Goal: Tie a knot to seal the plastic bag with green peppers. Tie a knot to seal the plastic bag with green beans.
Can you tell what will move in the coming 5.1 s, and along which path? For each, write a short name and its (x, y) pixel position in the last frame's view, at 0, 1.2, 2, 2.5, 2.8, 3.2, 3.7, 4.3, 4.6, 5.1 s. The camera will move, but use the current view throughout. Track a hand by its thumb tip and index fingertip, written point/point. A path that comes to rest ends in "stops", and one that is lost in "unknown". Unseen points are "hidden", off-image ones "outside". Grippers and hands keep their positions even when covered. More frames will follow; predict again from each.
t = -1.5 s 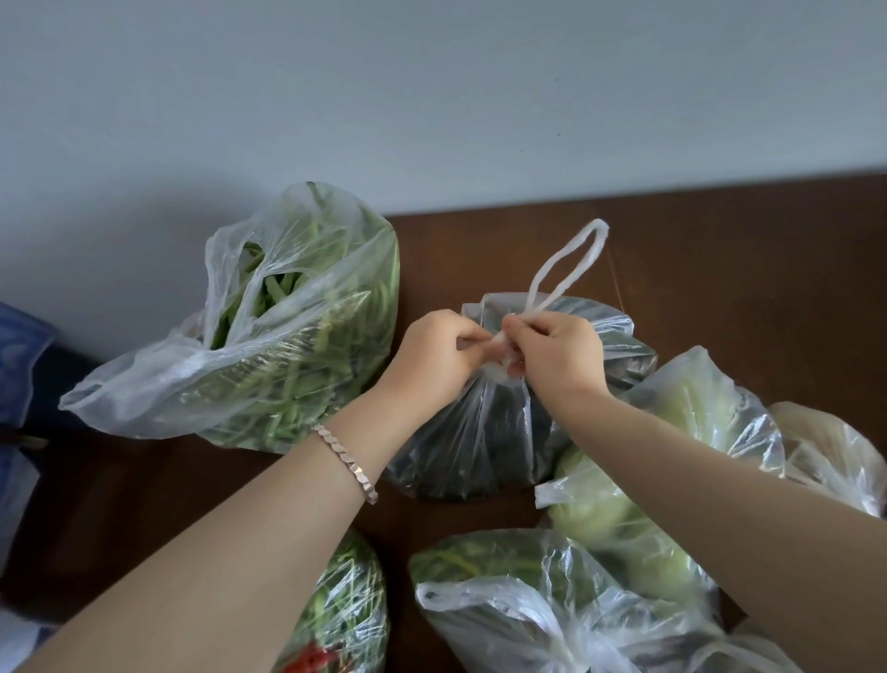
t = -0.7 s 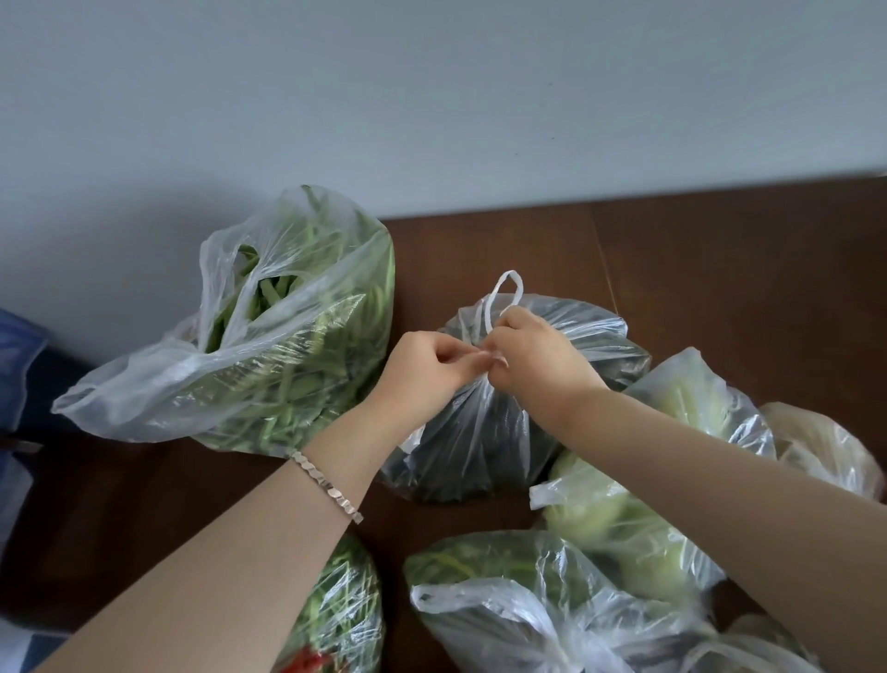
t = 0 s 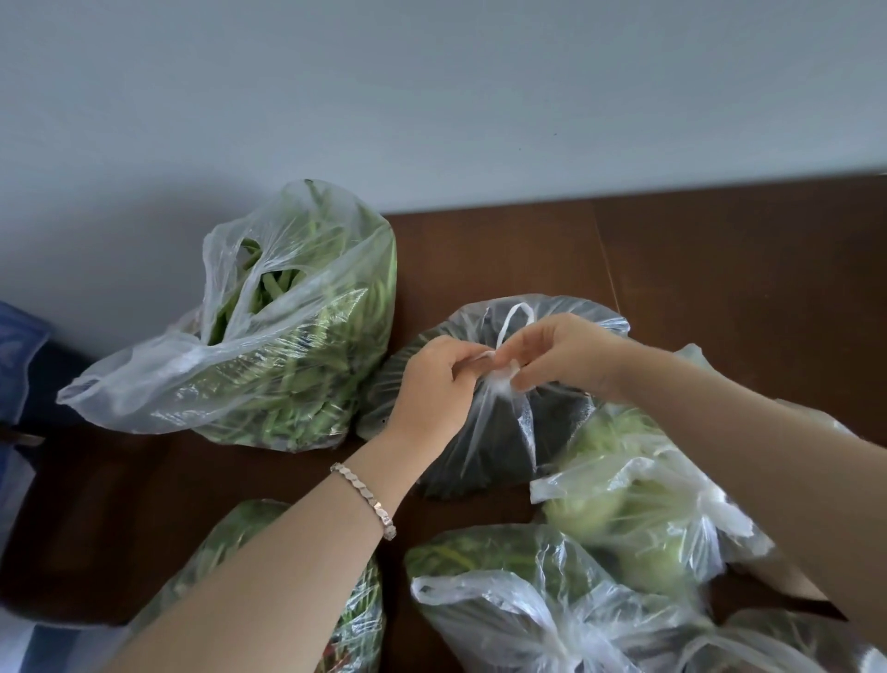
bag of dark green peppers: (499, 402) (499, 403) (462, 414) stops
bag of green beans: (288, 329) (288, 329) (247, 340) (253, 355) (191, 360) (141, 400) (159, 388) (191, 390) (212, 387) (247, 390)
left hand: (482, 352)/(494, 346) (433, 339)/(436, 326) (127, 371)/(113, 409) (28, 365)/(29, 369) outside/(17, 241) outside outside outside outside/(7, 176) (128, 286)/(122, 275)
right hand: (502, 386)/(489, 375) (513, 384)/(503, 379) (295, 355)/(302, 363) (234, 325)/(250, 306) (167, 222)/(213, 275) (9, 253)/(51, 339) (79, 191)/(109, 240) (68, 182)/(41, 194) (137, 197)/(80, 198) (158, 297)/(163, 300)

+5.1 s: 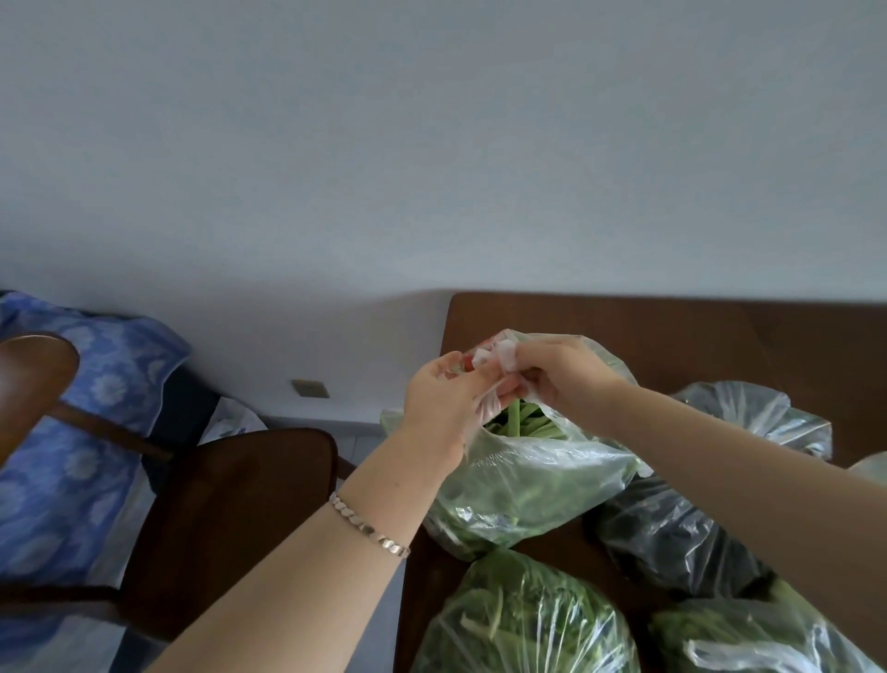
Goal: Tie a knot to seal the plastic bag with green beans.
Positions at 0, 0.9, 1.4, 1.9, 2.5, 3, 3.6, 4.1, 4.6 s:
left hand: (509, 366)/(480, 353) (499, 390)/(495, 394) (469, 375)/(458, 387) (417, 385)/(407, 389) (525, 344)/(495, 390) (492, 354)/(517, 401) (457, 357)/(519, 379) (430, 331)/(466, 372) (519, 327)/(537, 321)
right hand: (502, 372)/(488, 372) (524, 411)/(512, 393) (535, 377)/(529, 382) (618, 403)/(631, 434) (523, 315)/(513, 312) (552, 325)/(543, 322) (503, 378)/(500, 388) (514, 366)/(507, 378) (498, 393)/(517, 414)

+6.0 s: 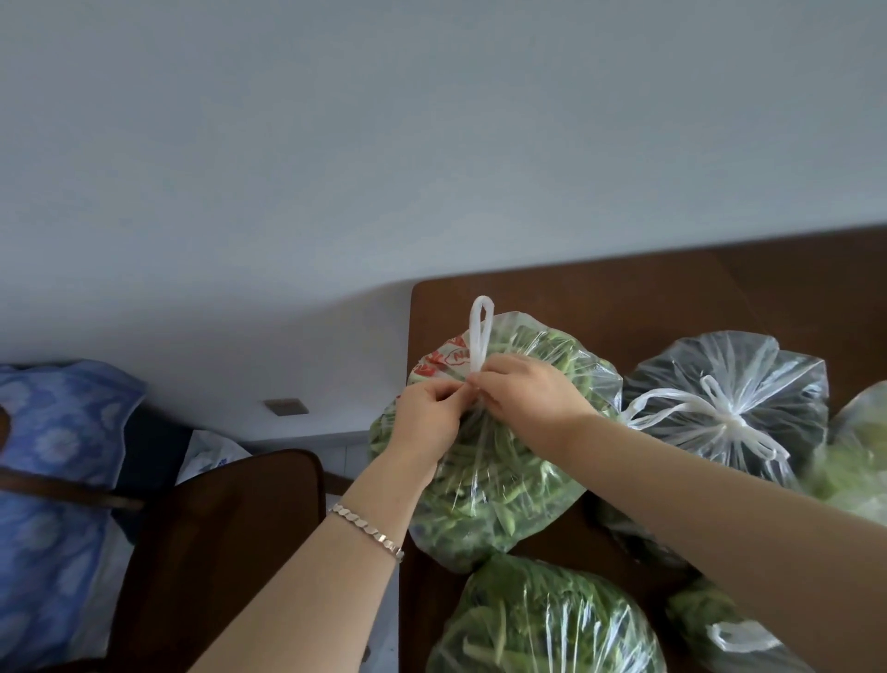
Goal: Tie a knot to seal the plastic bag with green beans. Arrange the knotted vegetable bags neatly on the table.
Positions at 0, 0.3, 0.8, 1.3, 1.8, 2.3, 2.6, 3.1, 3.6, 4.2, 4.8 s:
bag of dark green peppers: (714, 437) (714, 437) (714, 437) (714, 437) (714, 437) (714, 437) (714, 437) (722, 449) (634, 358) (626, 348) (626, 339)
bag of green beans: (495, 441) (494, 441) (492, 443) (492, 443) (491, 444) (491, 443) (493, 438) (498, 440) (477, 357) (473, 344) (470, 346)
left hand: (478, 380)/(491, 394) (487, 392)/(490, 399) (485, 393)/(493, 398) (483, 386)/(498, 388) (477, 392)/(486, 396) (473, 378)/(479, 388) (520, 399)/(481, 392) (475, 364)/(474, 396) (454, 277)/(443, 291) (538, 409)/(460, 346) (573, 545)/(530, 541)
right hand: (489, 391)/(477, 386) (489, 382)/(481, 379) (480, 406)/(491, 384) (491, 408)/(474, 405) (496, 407)/(487, 394) (513, 404)/(508, 399) (736, 399)/(755, 416) (685, 399)/(700, 415) (616, 311)/(630, 326) (631, 421)/(675, 418) (724, 551)/(778, 593)

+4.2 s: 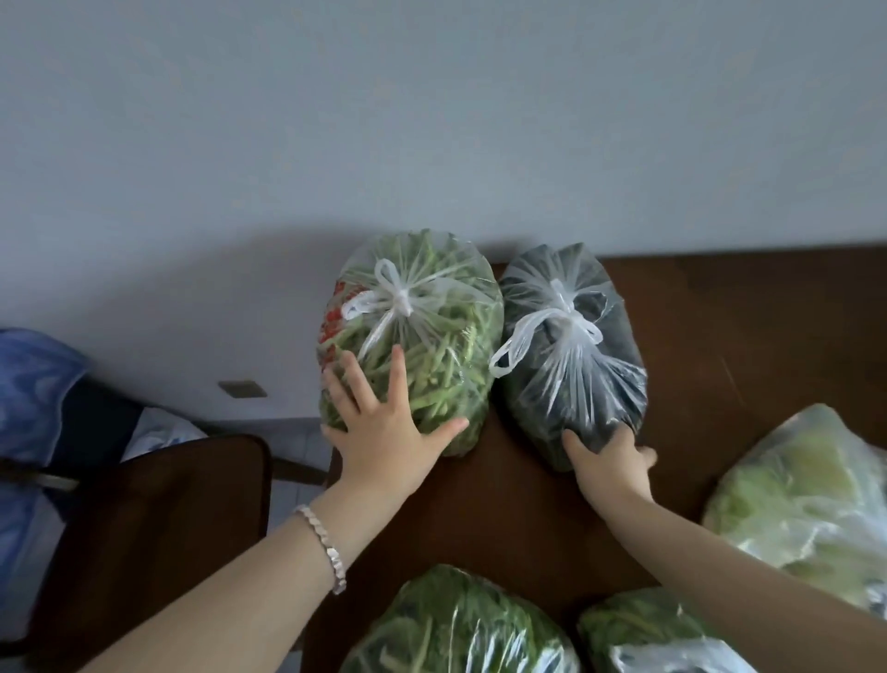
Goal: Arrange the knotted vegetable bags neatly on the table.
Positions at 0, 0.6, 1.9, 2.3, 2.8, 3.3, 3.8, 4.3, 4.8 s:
red-printed bag of green vegetables: (457, 629) (457, 629) outside outside (386, 634) (383, 626) stops
red-printed bag of dark vegetables: hidden outside outside outside (568, 645) (574, 626) stops
bag of cucumbers: (658, 638) (658, 638) (658, 638) (658, 638) (658, 638) (658, 638) (717, 625) outside outside
bag of pale green squash: (804, 506) (804, 506) (804, 506) (804, 506) (804, 506) (804, 506) (788, 527) outside outside
left hand: (468, 413)/(394, 342) (477, 561)/(440, 552) outside outside (401, 595)/(394, 595) outside/(784, 642) outside/(772, 608) outside outside
right hand: (567, 430)/(615, 428) (633, 574)/(675, 624) outside (596, 667)/(597, 647) (597, 617)/(603, 572) outside (886, 556)/(857, 505) outside outside

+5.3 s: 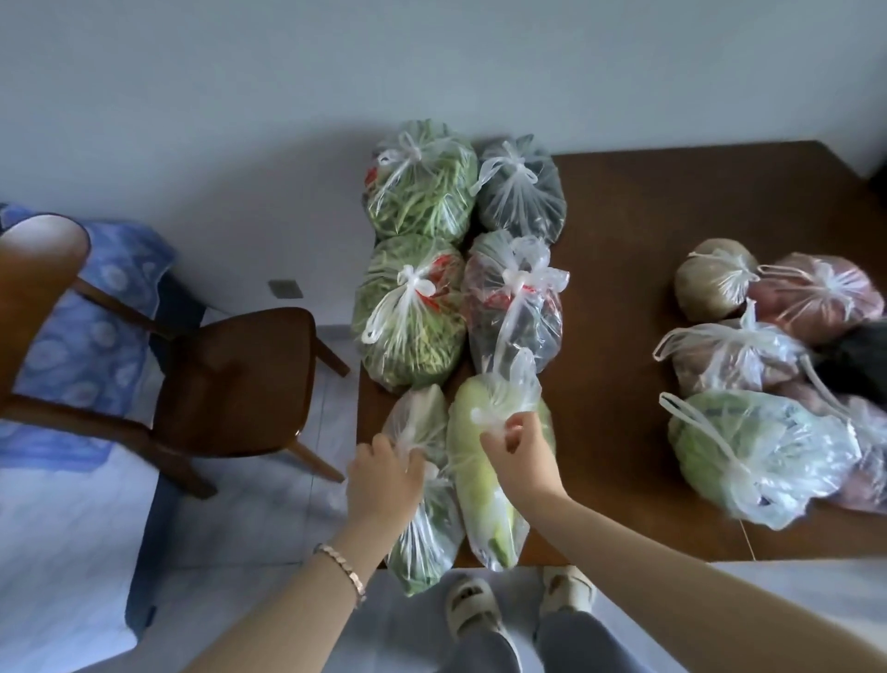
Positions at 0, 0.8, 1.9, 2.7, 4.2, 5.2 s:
bag of cucumbers: (420, 493) (481, 428) stops
bag of pale green squash: (496, 465) (523, 404) stops
bagged cabbage: (755, 455) (755, 455) (692, 316) (600, 140) (592, 140) (592, 140)
small bag of potatoes: (715, 280) (715, 280) (715, 280) hidden (706, 274) (573, 262)
bag of tomatoes: (815, 297) (815, 297) (815, 297) hidden (799, 303) (712, 253)
left hand: (414, 446)/(388, 448) (596, 415)/(581, 384) (746, 305)/(651, 256) (619, 138)/(578, 109) (715, 267)/(696, 274) (605, 267)/(573, 240)
right hand: (484, 430)/(501, 427) (636, 376)/(624, 380) (702, 248)/(686, 289) (616, 123)/(619, 129) (809, 293)/(808, 259) (727, 223)/(704, 227)

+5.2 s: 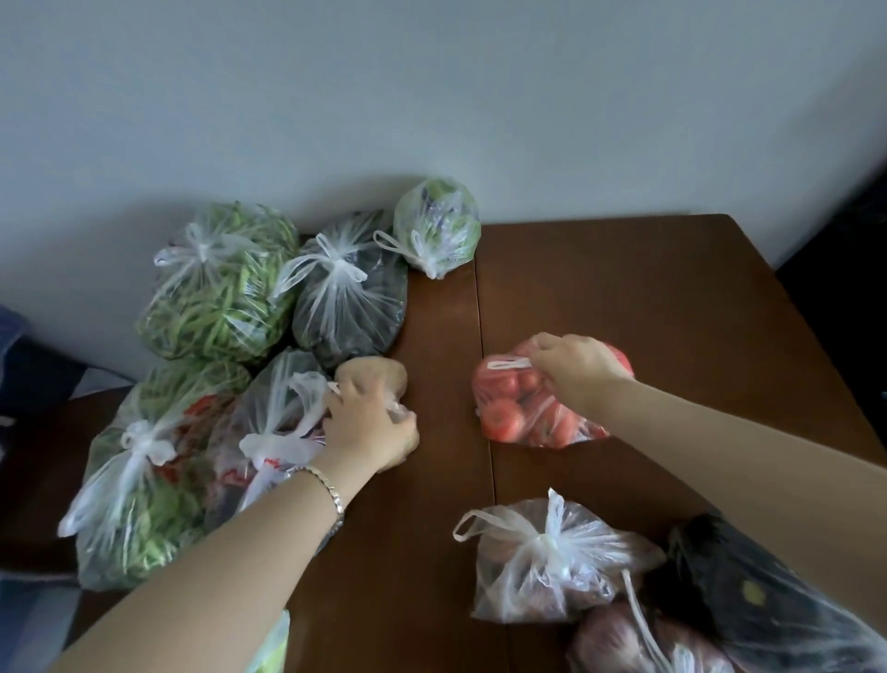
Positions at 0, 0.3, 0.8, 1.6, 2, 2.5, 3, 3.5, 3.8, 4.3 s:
bag of tomatoes: (543, 395) (456, 358) (456, 348) (449, 342) stops
bag of orange-brown root vegetables: (554, 559) (554, 559) (554, 559) (557, 553) (504, 582) (389, 597) (340, 609) (343, 601) (330, 582) (330, 582)
bag of eggplants: (776, 597) (776, 597) (776, 597) (776, 597) (850, 650) (758, 619) (515, 529) (486, 544) (496, 545) (489, 517)
bag of red onions: (644, 644) (644, 644) (644, 644) (644, 644) (644, 644) (644, 644) (644, 644) (644, 644) (644, 644) (609, 659)
left hand: (406, 415)/(379, 371) (406, 450)/(395, 378) (396, 456)/(393, 377) (579, 592)/(570, 523) (512, 578)/(498, 578) (388, 587)/(373, 594) (318, 597)/(301, 607) (308, 646)/(323, 577) (434, 642)/(424, 562) (545, 651)/(538, 538)
right hand: (552, 366)/(533, 363) (501, 364)/(475, 357) (432, 403)/(499, 360) (683, 547)/(701, 502) (858, 641)/(832, 539) (740, 546)/(741, 503) (488, 464)/(489, 450) (479, 542)/(477, 488) outside/(640, 661) outside

